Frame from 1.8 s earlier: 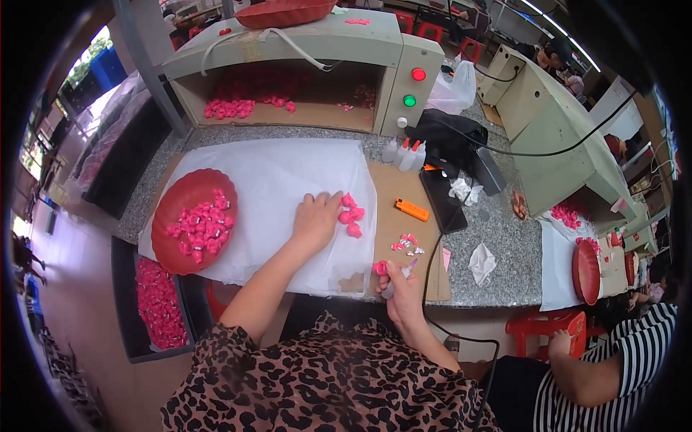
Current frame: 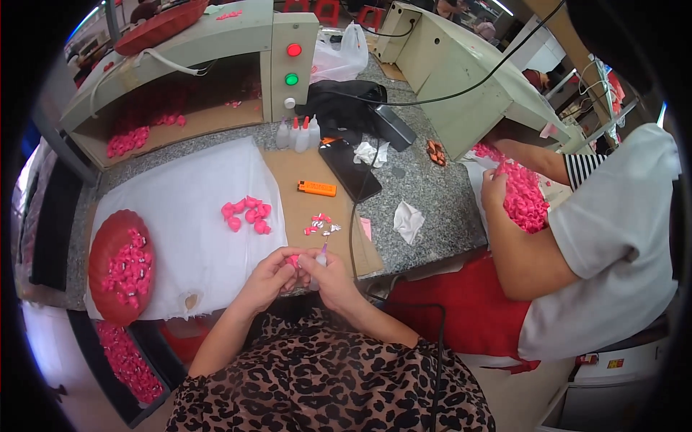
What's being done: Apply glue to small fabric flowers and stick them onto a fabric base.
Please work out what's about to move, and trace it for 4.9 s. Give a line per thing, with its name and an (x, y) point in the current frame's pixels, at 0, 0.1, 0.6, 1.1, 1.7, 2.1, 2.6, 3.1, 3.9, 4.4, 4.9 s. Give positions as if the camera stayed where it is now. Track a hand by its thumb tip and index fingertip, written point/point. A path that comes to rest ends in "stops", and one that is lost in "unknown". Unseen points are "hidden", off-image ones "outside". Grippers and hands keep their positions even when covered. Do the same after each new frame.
small translucent glue bottle with purple nozzle: (321, 259) (320, 260) (328, 269) (330, 269) (313, 264) (316, 266) (309, 262) (329, 273) (308, 261) (332, 241) (341, 259)
small pink figurine: (293, 260) (292, 259) (297, 259) (291, 257) (286, 260) (293, 262) (265, 267) hidden hidden hidden hidden
small pink figurine: (234, 224) (234, 224) (234, 224) (234, 224) (234, 224) (234, 224) (234, 224) (234, 224) (263, 255) (275, 249) (280, 256)
left hand: (296, 263)/(307, 258) (297, 262)/(307, 258) (287, 256)/(311, 248) (281, 252)/(304, 251) (285, 261)/(298, 259) (290, 265)/(302, 265) (270, 275)/(266, 262) (149, 258)/(139, 248) (276, 264)/(275, 248) (291, 257)/(287, 248) (294, 259)/(290, 251)
right hand: (305, 260)/(299, 262) (306, 258)/(299, 261) (312, 261)/(304, 260) (308, 269)/(303, 259) (297, 262)/(292, 266) (299, 264)/(293, 266) (296, 261)/(289, 267) (321, 253)/(311, 258) (314, 256)/(303, 250) (337, 242)/(329, 234) (338, 258)/(341, 250)

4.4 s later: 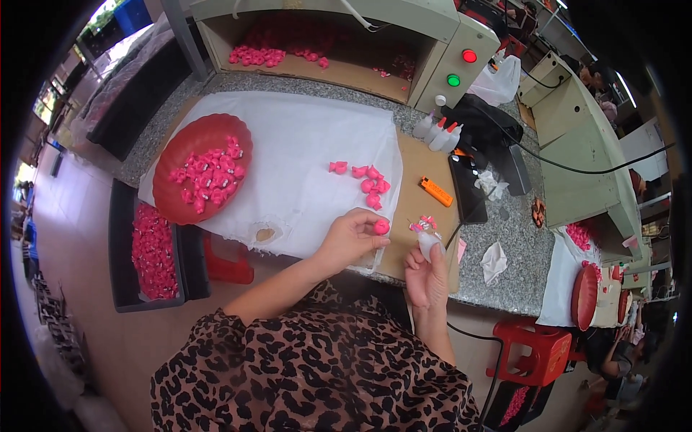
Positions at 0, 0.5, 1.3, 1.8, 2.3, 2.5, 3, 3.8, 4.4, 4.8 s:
small translucent glue bottle with purple nozzle: (429, 245) (432, 266) (426, 268) (424, 268) (428, 265) (430, 264) (441, 257) (438, 256) stops
small pink figurine: (382, 227) (383, 236) (382, 236) (381, 236) (381, 235) (382, 235) (386, 240) stops
right hand: (434, 248)/(429, 237) (429, 264)/(435, 258) (419, 267)/(428, 260) (418, 267)/(427, 261) (422, 264)/(430, 258) (425, 263)/(432, 257) (440, 253)/(445, 249) (434, 253)/(439, 249) (434, 254)/(439, 251) (431, 258)/(437, 254)

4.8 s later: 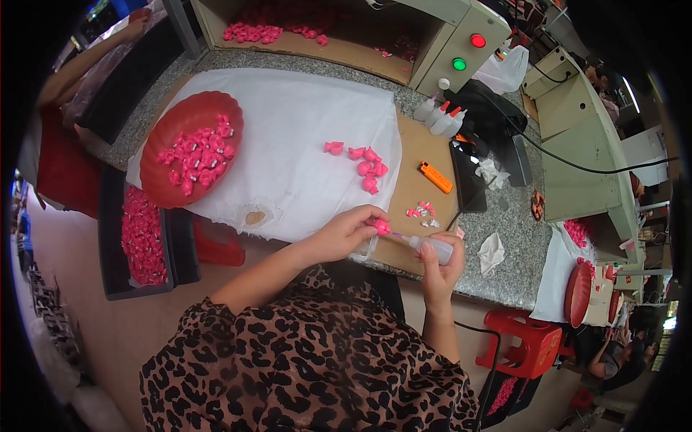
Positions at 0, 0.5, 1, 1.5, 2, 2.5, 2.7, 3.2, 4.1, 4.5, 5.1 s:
small translucent glue bottle with purple nozzle: (432, 249) (433, 250) (432, 252) (441, 243) (458, 251) (447, 236) (436, 227) (430, 236) (421, 239) (415, 236) (408, 244)
tiny pink and white decorative piece: hidden hidden hidden hidden (425, 224) (425, 224) (418, 226) (400, 231) (391, 234) (389, 237) hidden
right hand: (428, 247)/(435, 242) (426, 248)/(435, 244) (426, 249)/(433, 244) (440, 245)/(442, 237) (475, 246)/(459, 238) (437, 228)/(437, 239) (429, 223)/(436, 232) (407, 231)/(406, 234) (398, 237)/(398, 236) (397, 235)/(395, 234) (403, 230)/(396, 234)

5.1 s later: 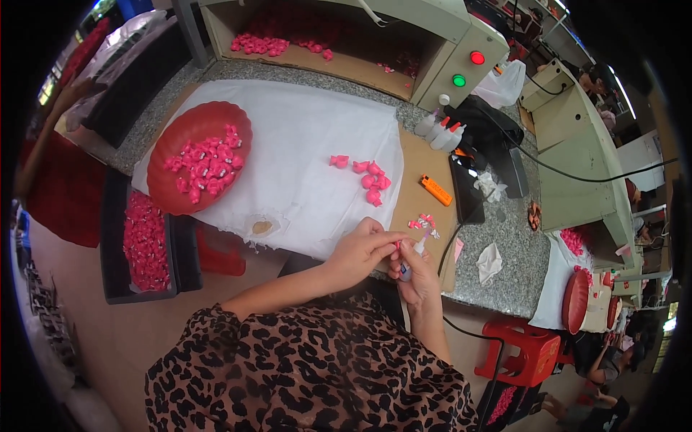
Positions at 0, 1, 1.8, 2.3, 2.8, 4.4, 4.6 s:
small translucent glue bottle with purple nozzle: (412, 257) (412, 261) (411, 262) (412, 262) (415, 257) (418, 270) (415, 269)
small pink figurine: (396, 245) (393, 245) (393, 246) (392, 247) (393, 245) (333, 186) hidden
left hand: (393, 253)/(405, 238) (400, 251)/(406, 254) (400, 251)/(403, 256) (398, 254)/(402, 257) (395, 254)/(398, 240) (334, 196)/(334, 182) (226, 151)/(212, 144)

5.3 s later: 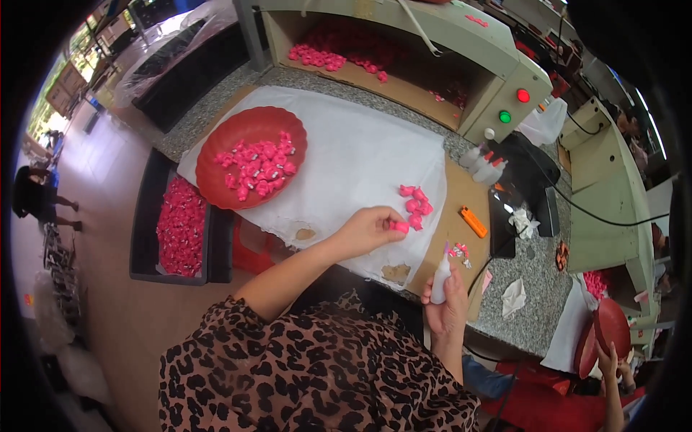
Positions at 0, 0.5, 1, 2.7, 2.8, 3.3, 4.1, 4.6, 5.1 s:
small translucent glue bottle with purple nozzle: (440, 282) (458, 272) (448, 285) (454, 283) (459, 281) (462, 278) (457, 278) stops
small pink figurine: (400, 227) (414, 247) (412, 247) (412, 247) (413, 247) (411, 256) stops
left hand: (398, 234)/(401, 223) (414, 256)/(417, 245) (412, 256)/(415, 245) (410, 256)/(415, 245) (411, 256)/(418, 245) (409, 259)/(417, 258) stops
right hand: (452, 277)/(446, 266) (460, 275)/(459, 265) (446, 284)/(454, 279) (450, 279)/(457, 276) (458, 278)/(462, 275) (459, 276)/(463, 273) (452, 275)/(457, 274) stops

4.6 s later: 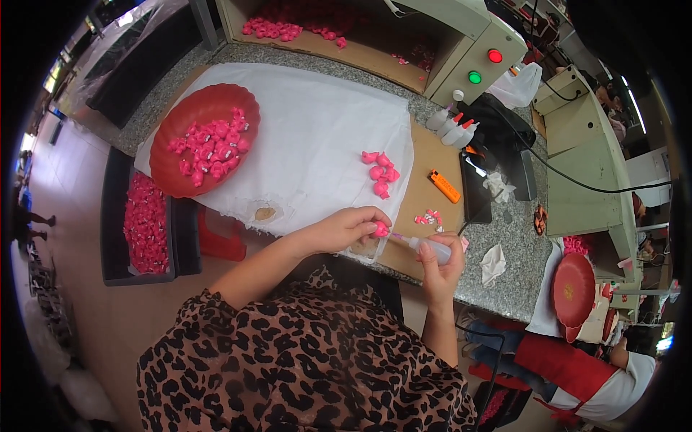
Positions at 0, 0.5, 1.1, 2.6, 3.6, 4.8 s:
small translucent glue bottle with purple nozzle: (431, 249) (430, 251) (428, 251) (419, 258) (432, 247) (431, 248)
left hand: (380, 230)/(389, 229) (377, 227)/(387, 225) (377, 230)/(384, 221) (376, 232)/(370, 222) (375, 220)/(385, 230) (377, 221)/(385, 231)
right hand: (425, 246)/(432, 244) (424, 247)/(431, 246) (422, 248)/(429, 246) (412, 254)/(422, 250) (427, 243)/(432, 241) (425, 245)/(430, 244)

